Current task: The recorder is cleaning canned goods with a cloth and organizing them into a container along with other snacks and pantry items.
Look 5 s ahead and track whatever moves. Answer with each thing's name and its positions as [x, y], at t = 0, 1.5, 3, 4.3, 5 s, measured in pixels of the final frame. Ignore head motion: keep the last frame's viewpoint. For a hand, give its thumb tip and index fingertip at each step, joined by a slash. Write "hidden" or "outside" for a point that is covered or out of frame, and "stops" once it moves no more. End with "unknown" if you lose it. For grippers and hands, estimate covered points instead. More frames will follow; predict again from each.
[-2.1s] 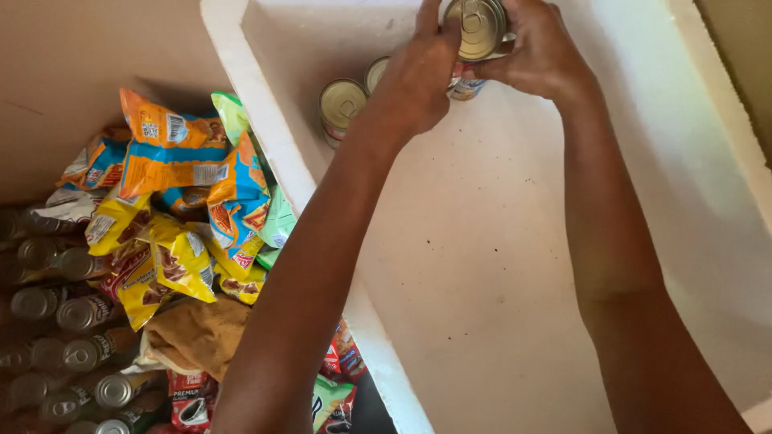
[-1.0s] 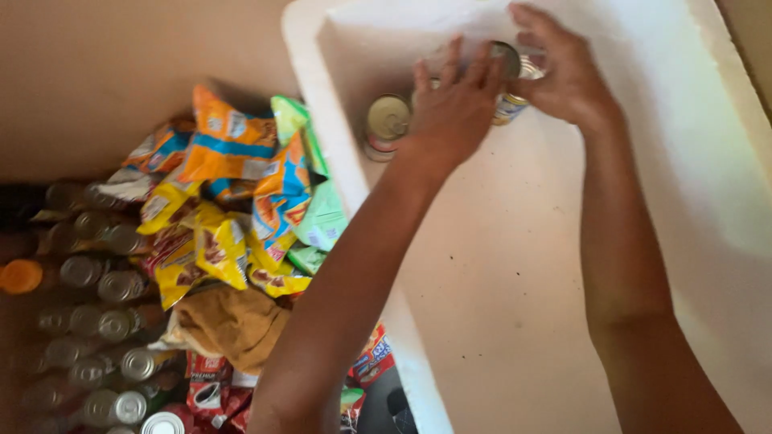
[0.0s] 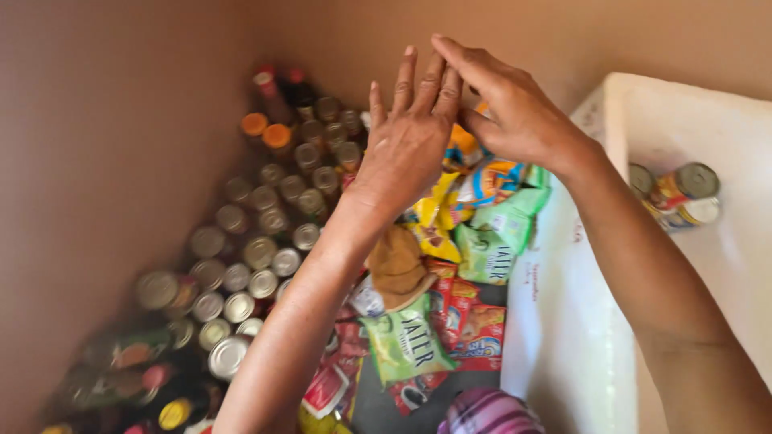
pull-tab can with light blue and red label: [211, 244] hidden [302, 221] hidden [290, 212]
orange-brown cleaning cloth: [398, 268] [398, 268] [362, 221] [253, 205] [274, 179]
left hand: [430, 132]/[453, 59] [170, 238]/[167, 222] [309, 242]/[285, 197] [288, 219]/[273, 198] [299, 232]/[264, 188]
right hand: [459, 113]/[438, 37] [211, 213]/[194, 199] [365, 210]/[358, 191] [258, 232]/[257, 221] [309, 167]/[293, 172]

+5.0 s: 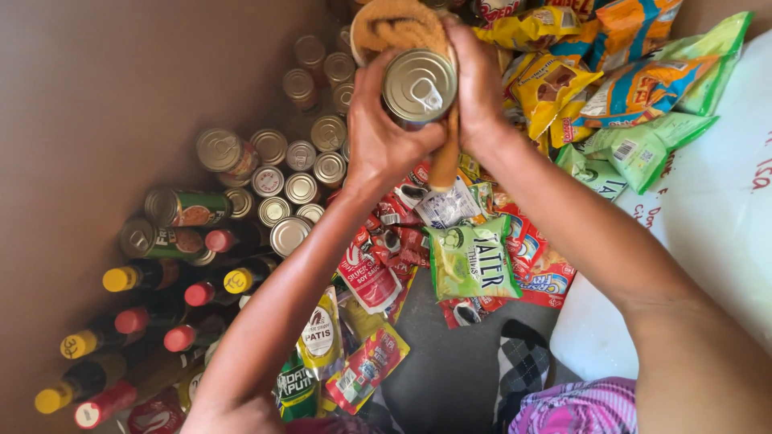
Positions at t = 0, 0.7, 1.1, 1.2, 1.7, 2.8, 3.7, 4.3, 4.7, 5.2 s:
pull-tab can with light blue and red label: [419, 89] [449, 108] [432, 94] [426, 100] [395, 93] [405, 65] outside outside outside outside
orange-brown cleaning cloth: [401, 36] [400, 37] [426, 37] [429, 44] [379, 39] [452, 111] stops
left hand: [437, 121]/[398, 48] [448, 162]/[439, 57] [455, 138]/[418, 45] [452, 135]/[412, 49] [422, 106]/[397, 70] [437, 98]/[394, 20] [756, 94]/outside outside outside outside
right hand: [457, 20]/[427, 27] [453, 49]/[446, 64] [466, 38]/[452, 55] [463, 37]/[450, 57] [445, 30]/[432, 58] [446, 59]/outside outside outside outside outside

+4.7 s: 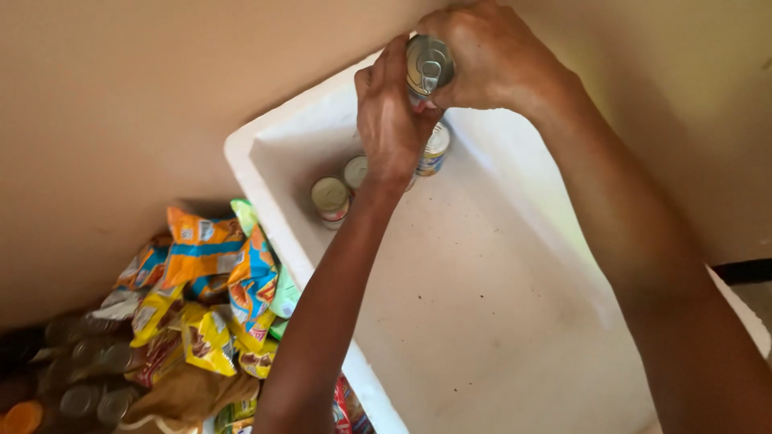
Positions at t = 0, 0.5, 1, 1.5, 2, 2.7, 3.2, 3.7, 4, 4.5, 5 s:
pull-tab can with light blue and red label: [427, 70] [450, 82] [444, 102] [443, 102] [438, 95] [369, 170] hidden hidden hidden hidden hidden
orange-brown cleaning cloth: [187, 395] [187, 395] [187, 395] [187, 395] [187, 395] [187, 395] [187, 395] [187, 395] [187, 395] [187, 395] [176, 378]
left hand: [433, 103]/[400, 31] [440, 114]/[431, 63] [429, 129]/[435, 98] [423, 136]/[434, 107] [420, 132]/[432, 94] [256, 165]/[237, 105] [52, 386]/outside outside outside outside outside
right hand: [438, 106]/[422, 44] [449, 113]/[446, 58] [449, 128]/[443, 80] [444, 122]/[444, 88] [440, 110]/[436, 71] [268, 127]/[244, 109] [54, 331]/[43, 313] outside outside outside [166, 377]/[160, 360]

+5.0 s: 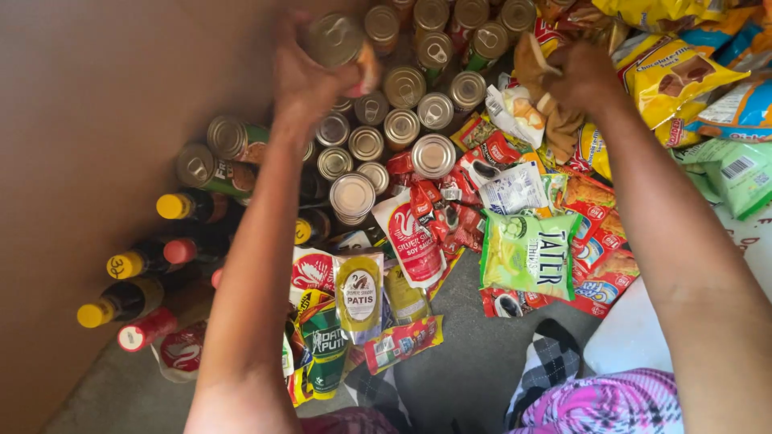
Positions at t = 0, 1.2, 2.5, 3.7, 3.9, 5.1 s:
red Lucky 7 carne norte can: [339, 51] [470, 107] [466, 102] [467, 102] [446, 67] [558, 37]
orange-brown cleaning cloth: [549, 90] [460, 54] [457, 39] [446, 40] outside [476, 48]
left hand: [363, 72]/[314, 16] [459, 77]/[465, 51] [466, 76]/[472, 54] [463, 90]/[439, 18] [434, 49]/[438, 21] [548, 113]/outside
right hand: [542, 79]/[548, 60] outside/[530, 34] outside/[514, 21] outside/[508, 22] outside outside

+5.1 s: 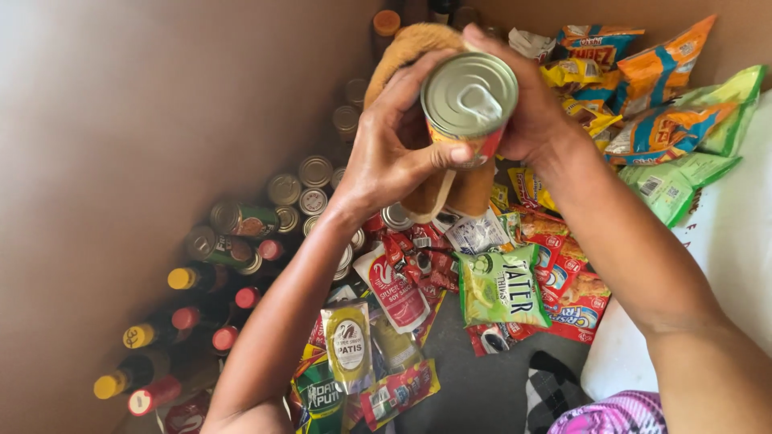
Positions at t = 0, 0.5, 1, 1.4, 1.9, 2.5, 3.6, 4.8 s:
red Lucky 7 carne norte can: [467, 108] [471, 122] [352, 81] [379, 102] [415, 131] [384, 147] [373, 116] [365, 132]
orange-brown cleaning cloth: [434, 121] [452, 198] [453, 90] [386, 117] [464, 85] [436, 85] [528, 105] [467, 112]
left hand: [476, 159]/[448, 58] [468, 181]/[458, 68] [366, 84]/[323, 49] [400, 101]/[382, 53] [413, 131]/[408, 85] [342, 153]/[401, 94] [348, 124]/[363, 63] [358, 114]/[364, 79]
right hand: [482, 37]/[445, 65] [463, 84]/[442, 98] [488, 60]/[463, 70] [395, 107]/[387, 68] [480, 33]/[448, 37] [481, 109]/[464, 94] [488, 63]/[483, 63] [498, 40]/[467, 52]

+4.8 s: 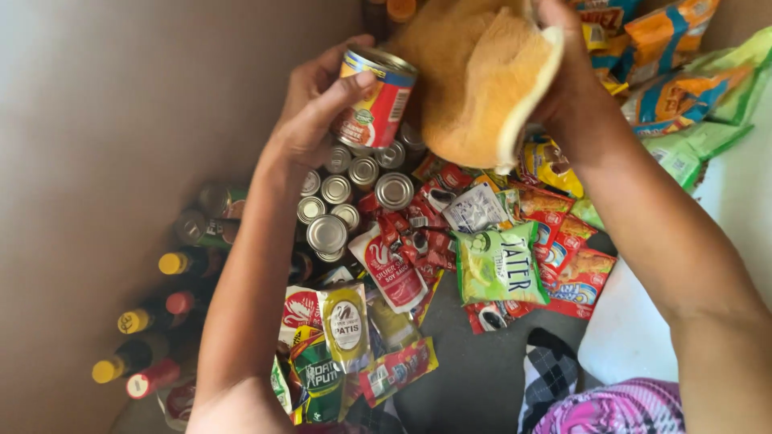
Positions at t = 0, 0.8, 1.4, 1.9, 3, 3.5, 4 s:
red Lucky 7 carne norte can: [373, 100] [378, 132] [405, 117] [425, 105] [409, 72] [417, 82] [538, 52]
orange-brown cleaning cloth: [480, 82] [458, 70] [448, 64] [481, 63] [457, 120] [475, 99] [630, 108]
left hand: [366, 80]/[372, 42] [344, 130]/[400, 108] [419, 109]/[419, 87] [415, 72]/[436, 76] [418, 110]/[372, 30] [432, 132]/[388, 34] [549, 98]/[521, 5]
right hand: [518, 1]/[484, 14] [498, 79]/outside [429, 72]/[442, 36] [499, 33]/[483, 7] [508, 15]/[454, 9] [461, 41]/[456, 31] [583, 104]/[603, 8]

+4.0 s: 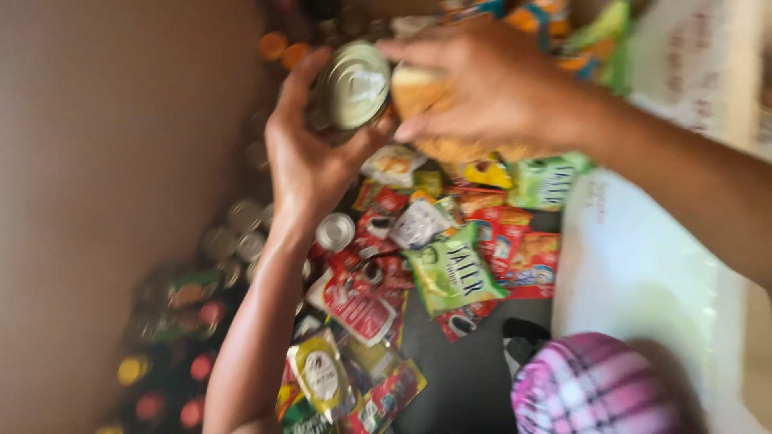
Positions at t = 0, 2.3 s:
red Lucky 7 carne norte can: [355, 88] outside
orange-brown cleaning cloth: [444, 115] outside
left hand: [382, 123]/[322, 54] outside
right hand: [406, 123]/[385, 40] outside

